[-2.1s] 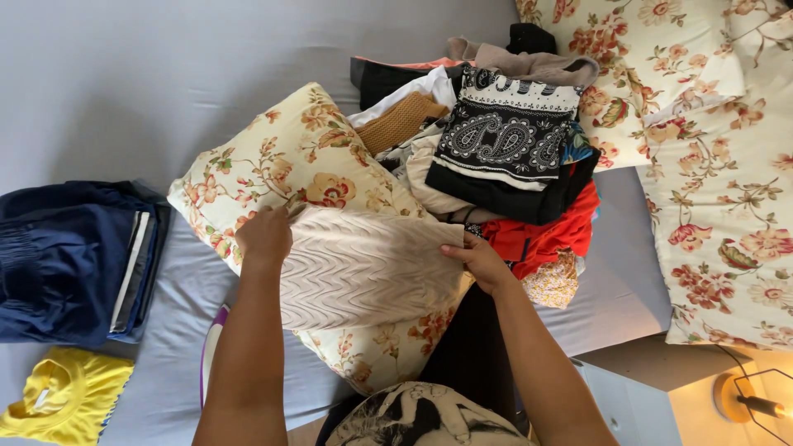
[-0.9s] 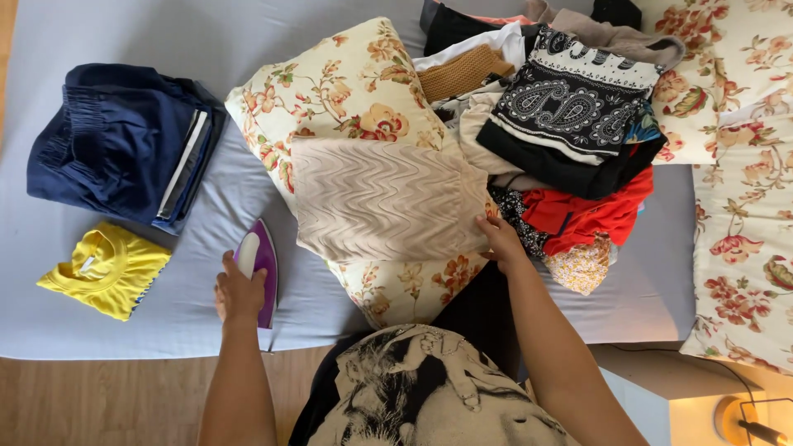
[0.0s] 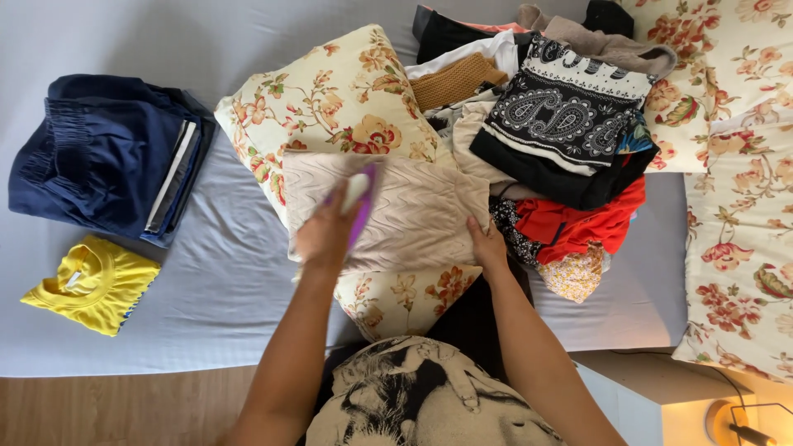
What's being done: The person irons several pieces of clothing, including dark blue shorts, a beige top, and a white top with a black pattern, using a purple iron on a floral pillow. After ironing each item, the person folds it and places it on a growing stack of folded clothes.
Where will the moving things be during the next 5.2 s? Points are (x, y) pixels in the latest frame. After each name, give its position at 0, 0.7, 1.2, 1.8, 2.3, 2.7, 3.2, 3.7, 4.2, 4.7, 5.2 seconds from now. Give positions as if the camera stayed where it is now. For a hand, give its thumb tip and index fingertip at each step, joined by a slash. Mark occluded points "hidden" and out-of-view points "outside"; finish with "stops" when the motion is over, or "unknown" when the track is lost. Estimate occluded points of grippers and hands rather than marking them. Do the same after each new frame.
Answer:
beige textured top: (387, 213) (387, 212) (387, 214) (391, 209) (426, 226) (456, 237) (388, 113) (396, 214) (390, 217) (398, 219) (397, 220)
purple and white iron: (349, 208) (386, 216) (273, 237) (230, 286) (235, 277) stops
left hand: (362, 203)/(346, 181) (418, 221)/(413, 195) (273, 219)/(251, 209) (280, 248)/(251, 220) (419, 240)/(424, 147) (387, 237)/(383, 249) (339, 168)/(341, 149) (350, 253)/(336, 259) (350, 211)/(350, 226) (378, 228)/(361, 209) (364, 236)/(343, 215)
right hand: (465, 214)/(480, 219) (466, 211)/(480, 217) (464, 213)/(478, 219) (472, 212)/(475, 210) (497, 267)/(485, 238) (506, 243)/(453, 236) (495, 123)/(486, 120) (442, 244)/(452, 260) (427, 222)/(443, 193) (448, 234)/(445, 201) (441, 232)/(449, 193)

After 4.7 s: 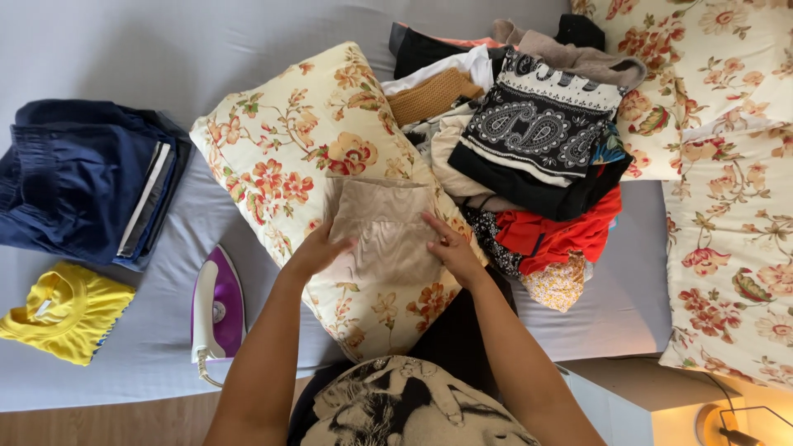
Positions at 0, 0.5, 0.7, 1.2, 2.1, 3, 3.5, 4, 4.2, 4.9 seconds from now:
beige textured top: (382, 230) (381, 230) (382, 232) (349, 244) (26, 153) (43, 138) (75, 178) stops
white garment with black elephant pattern: (541, 118) (541, 118) (541, 118) (541, 118) (541, 118) (541, 118) (541, 118) (541, 118) (523, 116) (399, 256)
left hand: (358, 243)/(341, 224) (343, 251)/(323, 231) (342, 243)/(320, 231) (290, 257)/(269, 245) (24, 206)/outside (81, 143)/outside (373, 224)/(371, 188) (397, 237)/(396, 203) (398, 236)/(396, 202) (377, 238)/(373, 250)
right hand: (428, 246)/(424, 214) (421, 245)/(428, 205) (421, 243)/(455, 214) (405, 224)/(425, 199) (99, 107)/(58, 91) (173, 139)/(129, 114) (381, 204)/(374, 187) (540, 170)/(563, 151) (545, 164)/(549, 165) (470, 230)/(465, 220)

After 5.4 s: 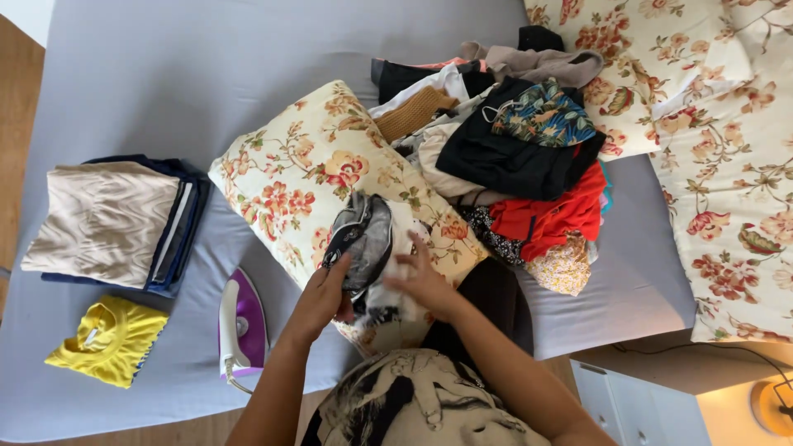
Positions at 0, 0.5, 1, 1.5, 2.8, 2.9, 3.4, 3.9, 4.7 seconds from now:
white garment with black elephant pattern: (369, 254) (352, 247) (366, 266) (361, 273) (362, 262) (365, 260) (370, 263) (384, 256) (379, 246)
left hand: (344, 259)/(354, 295) (190, 268)/(192, 279) (313, 304)/(310, 294) (331, 305)/(334, 296) (330, 270)/(338, 257) (355, 267)/(359, 259) (388, 253)/(383, 220) (325, 267)/(320, 237) (286, 256)/(285, 247)
right hand: (376, 281)/(408, 229) (479, 261)/(466, 241) (437, 234)/(445, 216) (442, 218)/(448, 204) (457, 234)/(463, 233) (452, 234)/(457, 231) (500, 296)/(495, 287) (531, 240)/(531, 243) (568, 214)/(526, 221)

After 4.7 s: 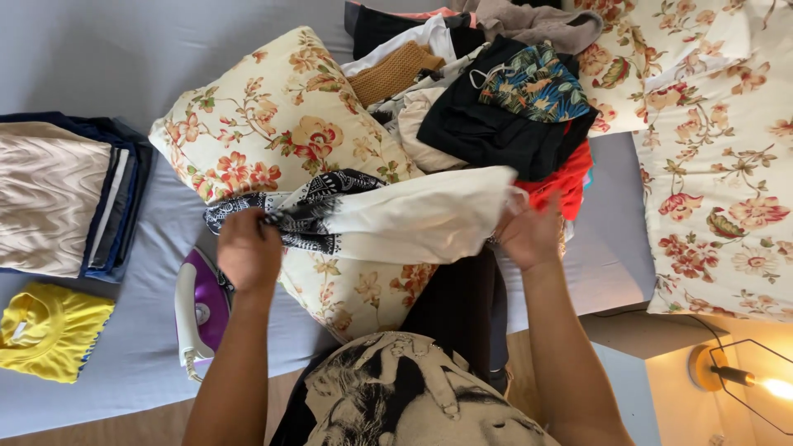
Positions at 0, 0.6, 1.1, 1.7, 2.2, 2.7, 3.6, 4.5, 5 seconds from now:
white garment with black elephant pattern: (365, 217) (399, 217) (378, 224) (352, 242) (389, 243) (363, 243) (366, 208) (312, 79) (337, 177)
left hand: (264, 227)/(263, 218) (336, 250)/(316, 219) (276, 213)/(283, 201) (313, 319)/(314, 262) (306, 321)/(312, 303) (250, 260)/(240, 278) (166, 181)/(172, 153) (156, 80)/(97, 50) (167, 253)/(172, 242)
right hand: (568, 189)/(524, 195) (592, 192)/(626, 150) (534, 235)/(550, 199) (432, 250)/(448, 229) (575, 213)/(584, 214) (478, 281)/(486, 255) (593, 156)/(591, 158) (474, 85)/(504, 39) (488, 234)/(470, 203)

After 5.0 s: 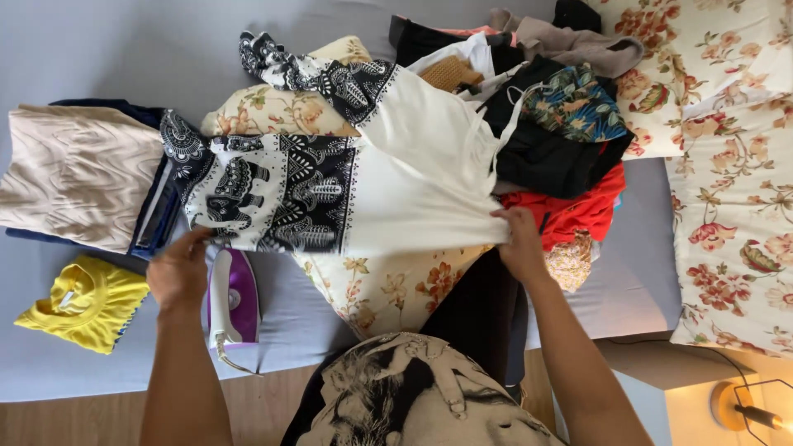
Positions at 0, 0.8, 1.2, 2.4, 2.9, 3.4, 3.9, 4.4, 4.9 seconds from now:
white garment with black elephant pattern: (365, 180) (356, 203) (367, 197) (361, 185) (366, 187) (362, 188) (367, 184) stops
left hand: (201, 241)/(206, 231) (240, 243)/(241, 240) (277, 176)/(277, 171) (262, 149)/(261, 136) (320, 284)/(313, 268) (238, 243)/(245, 248) (258, 200)/(265, 197) (327, 217)/(326, 215) (329, 216)/(327, 219)
right hand: (510, 245)/(494, 213) (463, 239)/(472, 246) (487, 207)/(475, 218) (472, 197)/(499, 187) (468, 234)/(488, 221) (503, 235)/(514, 218) (504, 227)/(511, 217) stops

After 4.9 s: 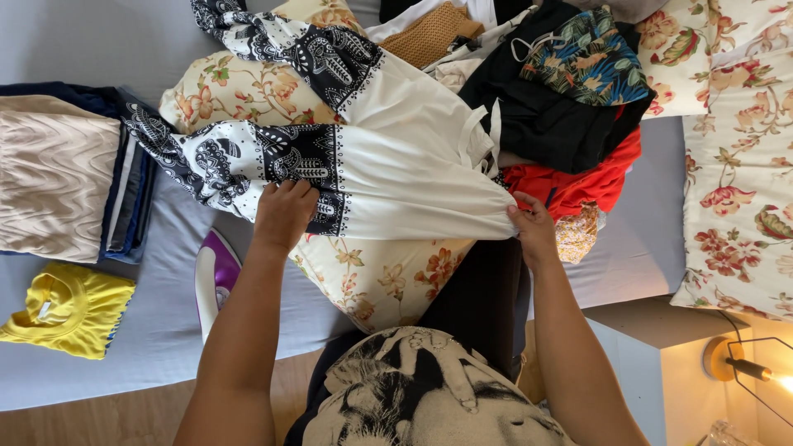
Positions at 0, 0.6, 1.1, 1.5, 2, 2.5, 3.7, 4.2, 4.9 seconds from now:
purple and white iron: (216, 275) (216, 275) (216, 275) (216, 275) (208, 273) (198, 272) (349, 230) (377, 222) (309, 193)
white garment with black elephant pattern: (357, 155) (351, 162) (350, 167) (345, 177) (340, 173) (337, 168) (363, 168) stops
left hand: (312, 197)/(311, 200) (286, 253)/(281, 260) (279, 280)/(281, 281) (265, 287)/(266, 296) (217, 281)/(214, 262) (183, 281)/(149, 255) (374, 245)/(381, 218) (399, 227)/(405, 202) (323, 171)/(290, 161)
right hand: (510, 205)/(518, 193) (506, 206)/(512, 194) (481, 231)/(492, 213) (482, 239)/(484, 219) (407, 269)/(394, 261) (396, 271)/(402, 280) (483, 188)/(483, 192) (492, 206)/(491, 173) (496, 224)/(490, 167)

